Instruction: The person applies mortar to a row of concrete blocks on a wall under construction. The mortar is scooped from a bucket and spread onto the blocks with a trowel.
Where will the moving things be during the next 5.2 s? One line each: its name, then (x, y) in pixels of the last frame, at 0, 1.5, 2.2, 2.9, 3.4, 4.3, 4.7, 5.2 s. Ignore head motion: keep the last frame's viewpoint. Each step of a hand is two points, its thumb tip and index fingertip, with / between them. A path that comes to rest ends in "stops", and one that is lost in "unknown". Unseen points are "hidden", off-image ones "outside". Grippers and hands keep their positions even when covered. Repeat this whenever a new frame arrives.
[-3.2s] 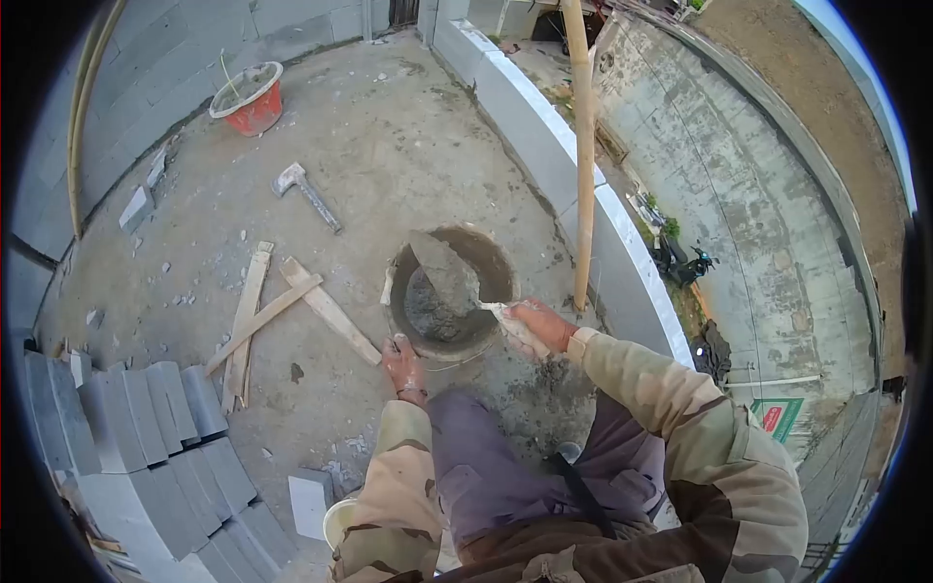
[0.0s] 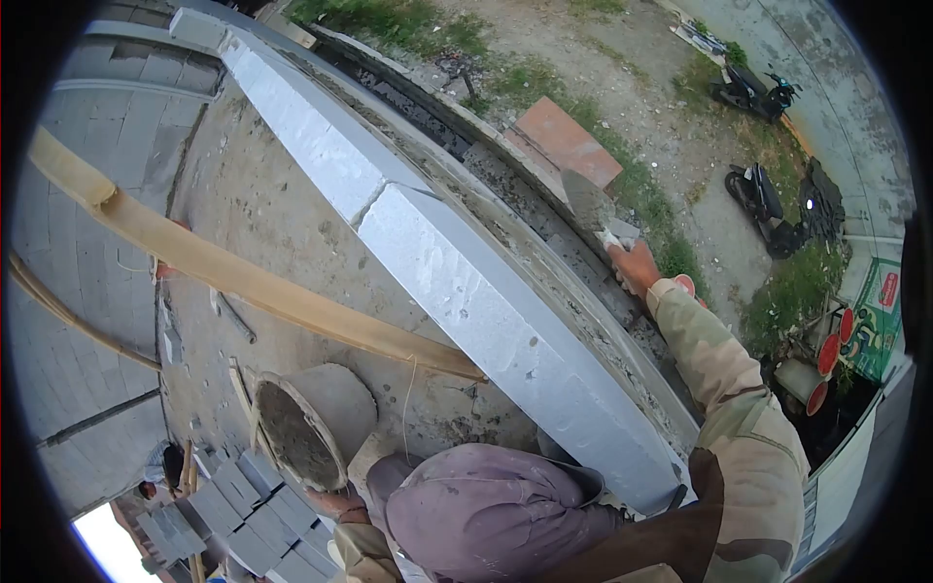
pointed metal trowel with pale handle: (598, 223) (335, 435) (295, 463) (254, 433) (583, 156) (555, 97) (485, 203) (491, 205)
left hand: (303, 488)/(311, 474) (296, 470)/(295, 457) (290, 483)/(309, 466) (289, 480)/(318, 474) (281, 467)/(302, 474) (282, 466)/(300, 481) stops
right hand: (607, 246)/(613, 256) (350, 440)/(371, 423) (302, 468)/(325, 455) (306, 474)/(347, 428) (612, 190)/(611, 182) (534, 154)/(549, 138) (511, 195)/(508, 206) (506, 205)/(508, 216)

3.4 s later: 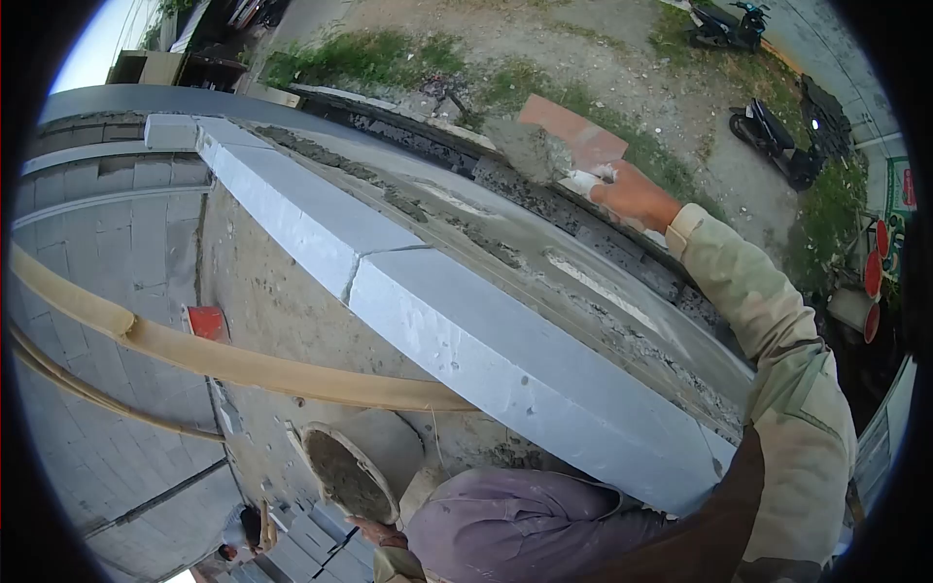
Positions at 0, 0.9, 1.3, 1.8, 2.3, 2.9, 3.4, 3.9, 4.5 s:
pointed metal trowel with pale handle: (551, 165) (510, 110) (480, 232) (486, 233) (478, 244) (579, 232) (318, 483) (381, 474) (348, 500)
gray cement-coated mortar bucket: (359, 466) (360, 473) (361, 476) (361, 481) (362, 480) (364, 467) (360, 491) (346, 503) (355, 478)
left hand: (342, 514)/(365, 517) (344, 513)/(365, 524) (347, 513)/(367, 523) (349, 511)/(363, 523) (349, 515)/(376, 522) (355, 515)/(364, 504) (368, 521)/(363, 514) (355, 528)/(349, 510) (360, 523)/(366, 506)
right hand: (589, 192)/(589, 182) (506, 175)/(518, 153) (503, 217)/(504, 228) (500, 229)/(506, 239) (504, 241)/(511, 250) (658, 285)/(643, 244) (331, 481)/(323, 477) (393, 479)/(396, 465) (361, 502)/(371, 493)

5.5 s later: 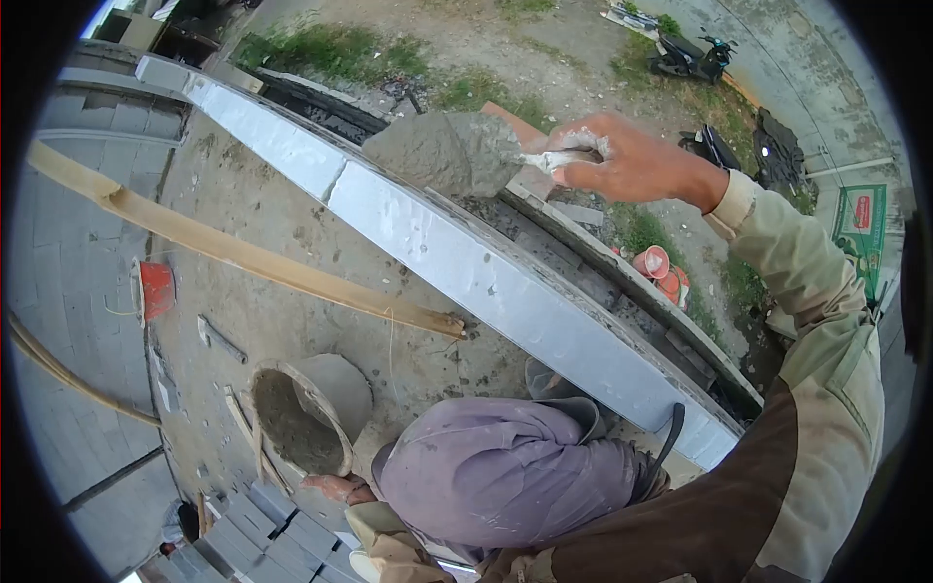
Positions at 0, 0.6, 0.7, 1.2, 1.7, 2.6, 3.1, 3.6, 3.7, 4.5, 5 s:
pointed metal trowel with pale handle: (496, 157) (604, 178) (596, 183) (537, 214) (527, 170) (309, 411) (343, 423) (292, 434) (282, 442) (313, 278) (510, 128)
gray cement-coated mortar bucket: (309, 414) (310, 405) (310, 408) (307, 409) (311, 418) (304, 442) (296, 442) (296, 441) (297, 437) (312, 414) (305, 411)
left hand: (302, 473)/(327, 477) (283, 421)/(284, 436) (285, 424)/(283, 437) (297, 424)/(282, 429) (324, 467)/(303, 472) (315, 476)/(307, 462) (307, 479)/(299, 459) (306, 489)/(302, 471) (305, 487)/(306, 468) (301, 483)/(330, 468) (278, 442)/(305, 443)
right hand: (560, 182)/(551, 159) (606, 213)/(607, 201) (590, 224)/(600, 207) (550, 222)/(550, 228) (552, 202)/(551, 194) (314, 399)/(313, 392) (346, 417)/(355, 399) (311, 429)/(318, 425) (300, 438)/(307, 434) (376, 283)/(396, 273) (536, 151)/(531, 144)

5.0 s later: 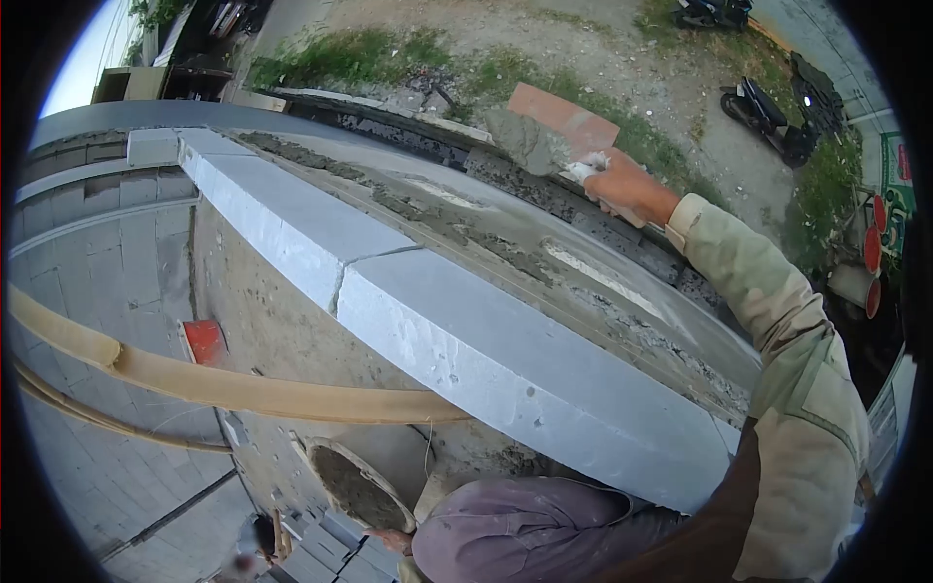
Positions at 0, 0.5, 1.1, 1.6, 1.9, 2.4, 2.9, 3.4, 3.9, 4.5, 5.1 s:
pointed metal trowel with pale handle: (548, 157) (576, 127) (433, 106) (415, 176) (438, 172) (457, 183) (703, 239) (689, 216) (433, 506) (328, 502) (402, 502)
gray cement-coated mortar bucket: (366, 474) (369, 487) (374, 488) (376, 490) (388, 491) (384, 491) (377, 488) (383, 465) (382, 487) (373, 521) (358, 528)
left hand: (342, 509)/(369, 500) (321, 492)/(346, 486) (310, 486)/(334, 478) (297, 472)/(319, 464) (298, 463)/(320, 455) (282, 445)/(303, 438) (330, 443)/(352, 440) (396, 409)/(414, 409) (389, 532)/(394, 524) (391, 544)/(386, 527) (379, 555)/(374, 529)
right hand: (586, 188)/(578, 173) (580, 169)/(579, 153) (450, 155)/(454, 138) (438, 195)/(440, 192) (455, 180)/(462, 185) (477, 183)/(485, 195) (706, 237)/(708, 237) (711, 242)/(712, 246) (543, 553)/(513, 535) (342, 503)/(341, 501) (404, 505)/(406, 491)

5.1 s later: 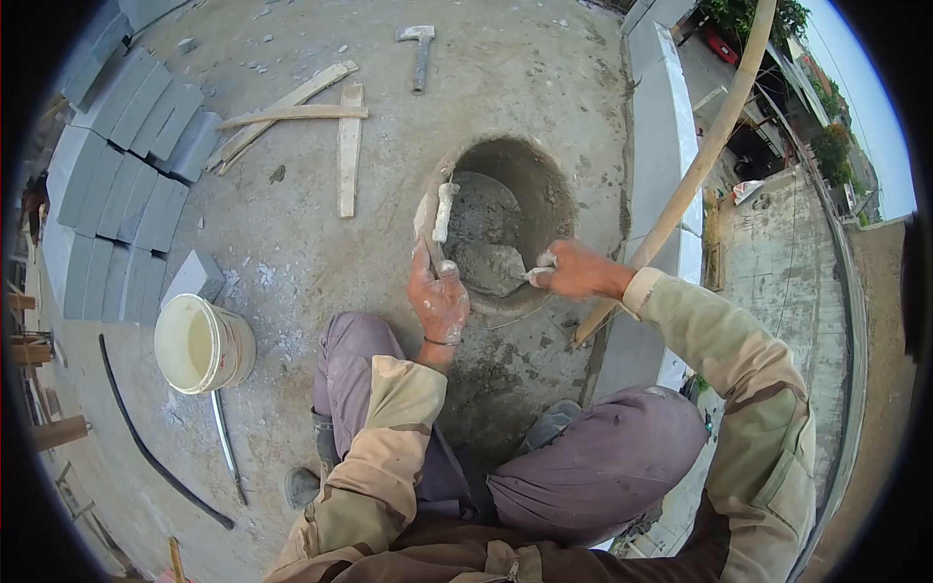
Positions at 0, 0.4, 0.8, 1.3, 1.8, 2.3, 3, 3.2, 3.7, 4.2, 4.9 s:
pointed metal trowel with pale handle: (510, 273) (502, 239) (512, 228) (581, 235) (772, 319) (676, 316) (701, 321) (671, 251) (649, 242) (739, 315) (516, 189)
gray cement-coated mortar bucket: (496, 223) (490, 220) (474, 217) (461, 211) (435, 215) (447, 212) (357, 216) (400, 217) (401, 220) (452, 222) (498, 216)
left hand: (452, 261)/(422, 230) (429, 258)/(404, 233) (391, 253)/(403, 261) (384, 246)/(403, 273) (392, 248)/(363, 236) (448, 181)/(395, 176) (339, 221)/(317, 198) (390, 220)/(369, 190) (395, 221)/(367, 195) (385, 213)/(378, 230) (441, 215)/(417, 203)
right hand: (538, 282)/(549, 280) (542, 274)/(541, 277) (545, 256)/(543, 265) (597, 267)/(595, 277) (774, 348)/(767, 355) (670, 344)/(666, 339) (685, 316)/(688, 323) (658, 250)/(663, 254) (643, 254)/(642, 254) (731, 340)/(728, 333) (545, 234)/(548, 224)

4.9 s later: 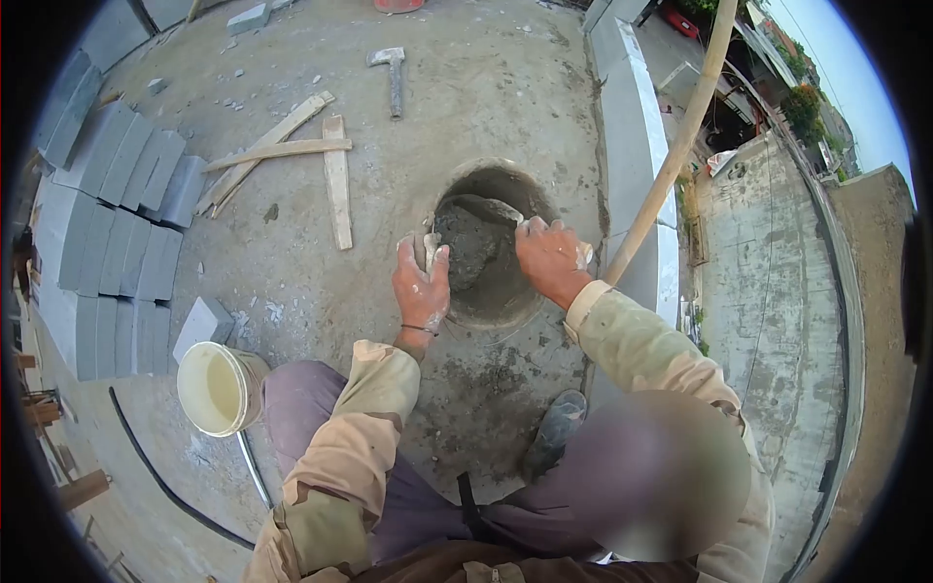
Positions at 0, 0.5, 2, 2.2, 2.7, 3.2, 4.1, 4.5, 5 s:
pointed metal trowel with pale handle: (504, 213) (549, 228) (550, 221) (528, 220) (544, 222) (547, 258) (507, 258) (535, 205) (530, 206)
gray cement-coated mortar bucket: (493, 242) (516, 243) (507, 244) (514, 247) (514, 247) (525, 257) (499, 236) (504, 241) (496, 245)
left hand: (443, 248)/(419, 237) (475, 230)/(454, 212) (463, 217)/(453, 206) (471, 225)/(461, 212) (471, 225)/(460, 212) (494, 236)/(480, 221) (452, 210)/(442, 198) (464, 214)/(454, 199) (458, 219)/(444, 208)
right hand: (534, 251)/(536, 241) (565, 266)/(569, 259) (564, 262)/(568, 253) (529, 262)/(536, 252) (558, 259)/(562, 254) (565, 300)/(565, 296) (533, 263)/(530, 280) (548, 243)/(549, 231) (556, 240)/(555, 233)

